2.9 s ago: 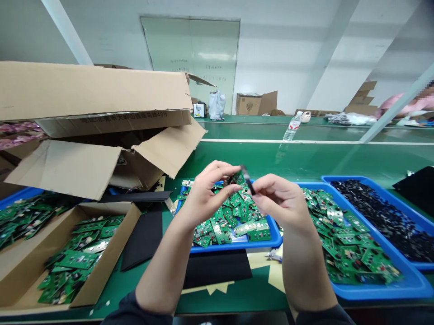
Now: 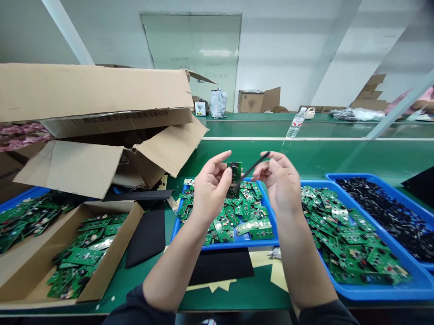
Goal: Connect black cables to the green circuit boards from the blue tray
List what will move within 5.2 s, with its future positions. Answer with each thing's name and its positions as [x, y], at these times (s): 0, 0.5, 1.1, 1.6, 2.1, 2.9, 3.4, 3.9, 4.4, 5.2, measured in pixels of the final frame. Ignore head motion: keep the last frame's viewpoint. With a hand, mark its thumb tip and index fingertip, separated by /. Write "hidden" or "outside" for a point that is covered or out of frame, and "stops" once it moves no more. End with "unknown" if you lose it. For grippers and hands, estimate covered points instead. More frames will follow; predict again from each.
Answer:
black adhesive strip: [254, 166] [246, 143] [240, 149] [253, 160] [316, 182] [252, 169] [259, 156] [246, 155] [244, 183] [237, 207]
green circuit board: [233, 180] [237, 183] [243, 191] [269, 187] [318, 206] hidden hidden hidden hidden hidden
green circuit board: hidden hidden hidden hidden hidden hidden [249, 172] [252, 184] [226, 177] [232, 183]
left hand: [232, 169]/[233, 155] [239, 172]/[237, 166] [245, 179]/[245, 179] [248, 180]/[247, 171] [239, 178]/[240, 173] [240, 181]/[240, 175] [239, 190]/[245, 178] [244, 182]/[251, 182] [228, 166]/[229, 171] [251, 187]/[240, 193]
right hand: [266, 163]/[265, 159] [243, 179]/[265, 143] [247, 179]/[257, 144] [272, 176]/[267, 152] [319, 195]/[320, 179] [256, 189]/[259, 166] [252, 177]/[264, 154] [248, 175]/[251, 151] [258, 173]/[255, 171] [262, 173]/[248, 179]

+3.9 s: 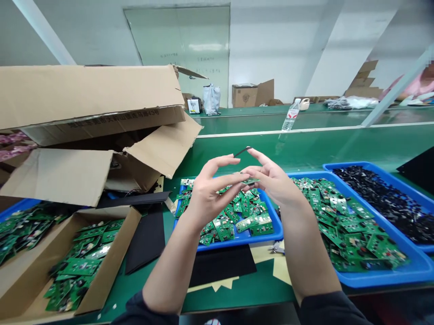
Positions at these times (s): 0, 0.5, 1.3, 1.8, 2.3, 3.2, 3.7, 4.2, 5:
black adhesive strip: [241, 152] [239, 182] [234, 207] [233, 208] [231, 207] [243, 182] [260, 197] [262, 219] [263, 219]
green circuit board: [248, 181] [220, 176] [228, 182] [227, 183] [225, 182] [229, 182] [229, 184] [234, 184] [234, 186]
left hand: [240, 181]/[246, 180] [222, 165]/[223, 170] [247, 185]/[236, 192] [247, 185]/[234, 193] [243, 187]/[233, 194] [246, 183]/[247, 170] [240, 181]/[248, 172] [241, 183]/[253, 181] [240, 181]/[249, 189]
right hand: [244, 172]/[246, 147] [254, 170]/[251, 168] [257, 169]/[244, 177] [259, 169]/[245, 174] [259, 168]/[243, 170] [250, 168]/[249, 170] [256, 177]/[254, 181] [245, 184]/[243, 189] [245, 182]/[242, 189]

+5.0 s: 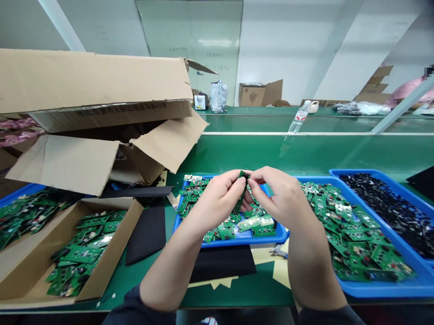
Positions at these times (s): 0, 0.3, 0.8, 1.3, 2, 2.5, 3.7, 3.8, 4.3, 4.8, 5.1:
black adhesive strip: [270, 220] [270, 220] [254, 172] [260, 172] [263, 192] [255, 167] [262, 165] [264, 162] [270, 155] [287, 179] [288, 210]
green circuit board: [242, 184] [243, 184] [245, 181] [243, 181] [242, 180] [244, 180] [255, 179] [255, 180] [255, 178] [248, 174] [249, 174]
left hand: [249, 180]/[257, 189] [248, 177]/[249, 196] [247, 175]/[246, 197] [245, 174]/[247, 192] [247, 174]/[251, 190] [247, 174]/[259, 171] [256, 184]/[258, 200] [255, 187]/[261, 198] [257, 187]/[258, 167] [256, 182]/[256, 164] [255, 183]/[256, 165]
right hand: [253, 181]/[250, 188] [253, 180]/[251, 186] [262, 173]/[259, 160] [270, 176]/[270, 179] [269, 178]/[264, 184] [257, 171]/[253, 175] [259, 173]/[259, 181] [260, 174]/[260, 181] [266, 175]/[260, 179] [268, 189]/[259, 171] [269, 176]/[266, 187]

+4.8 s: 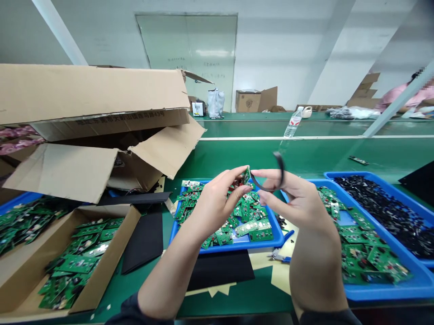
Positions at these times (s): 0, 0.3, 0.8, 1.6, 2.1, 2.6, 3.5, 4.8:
black adhesive strip: [279, 183] [280, 213] [280, 228] [253, 187] [244, 177] [244, 177] [256, 170] [272, 186]
green circuit board: [242, 179] [243, 179] [246, 182] [245, 182] [241, 174] [240, 174] [241, 192] [242, 182]
left hand: [249, 187]/[250, 169] [249, 187]/[250, 170] [253, 193]/[253, 174] [251, 190]/[253, 172] [246, 188]/[250, 170] [246, 187]/[249, 171] [250, 198]/[256, 196] [245, 191]/[249, 172]
right hand: [262, 193]/[252, 176] [261, 181]/[259, 191] [256, 191]/[262, 204] [250, 182]/[257, 185] [246, 183]/[242, 181] [249, 183]/[253, 191] [262, 173]/[265, 155] [269, 186]/[261, 185]

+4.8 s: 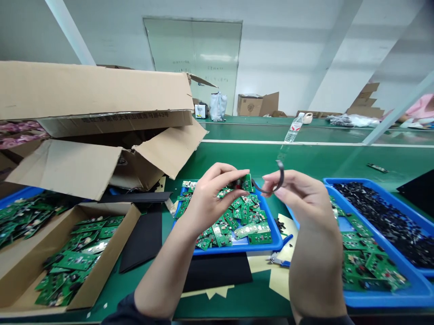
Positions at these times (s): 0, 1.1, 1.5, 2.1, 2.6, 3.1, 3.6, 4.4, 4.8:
black adhesive strip: [274, 189] [256, 212] [254, 208] [253, 148] [248, 148] [242, 152] [296, 180] [268, 171] [245, 169]
green circuit board: [244, 184] [247, 186] [246, 189] [238, 186] [241, 192] [241, 190] [302, 200] hidden hidden
left hand: [247, 192]/[251, 174] [248, 196]/[260, 173] [247, 187]/[256, 177] [236, 176]/[241, 167] [243, 184]/[249, 180] [242, 182]/[243, 182] [228, 205]/[227, 198] [231, 200]/[228, 193] [223, 195]/[225, 194]
right hand: [271, 189]/[264, 187] [247, 190]/[252, 197] [249, 189]/[254, 196] [246, 191]/[265, 153] [247, 188]/[259, 151] [246, 186]/[252, 153] [304, 191]/[300, 175] [272, 184]/[274, 170] [249, 190]/[250, 167]

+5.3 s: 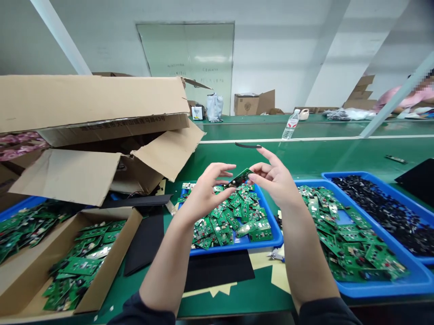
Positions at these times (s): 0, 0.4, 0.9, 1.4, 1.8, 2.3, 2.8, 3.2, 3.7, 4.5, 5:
black adhesive strip: [248, 146] [239, 149] [240, 149] [247, 167] [238, 178] [240, 178] [235, 172] [236, 183] [259, 168] [237, 183] [235, 179]
green circuit board: [239, 178] [237, 188] [234, 189] [214, 176] [221, 178] [225, 180] [217, 176] [224, 178] [223, 181] [230, 188] [229, 181]
left hand: [234, 188]/[236, 169] [241, 194]/[244, 198] [246, 195]/[242, 191] [229, 179]/[221, 185] [241, 184]/[232, 187] [241, 184]/[230, 191] [235, 178]/[227, 185] [238, 176]/[232, 186] [230, 173]/[240, 168] [235, 183]/[237, 195] [233, 180]/[231, 199]
right hand: [249, 175]/[256, 147] [244, 187]/[251, 149] [241, 187]/[249, 151] [257, 178]/[255, 165] [246, 184]/[237, 181] [253, 175]/[240, 176] [243, 179]/[238, 171] [240, 178]/[239, 178] [263, 169]/[264, 169] [240, 185]/[237, 188] [238, 184]/[236, 189]

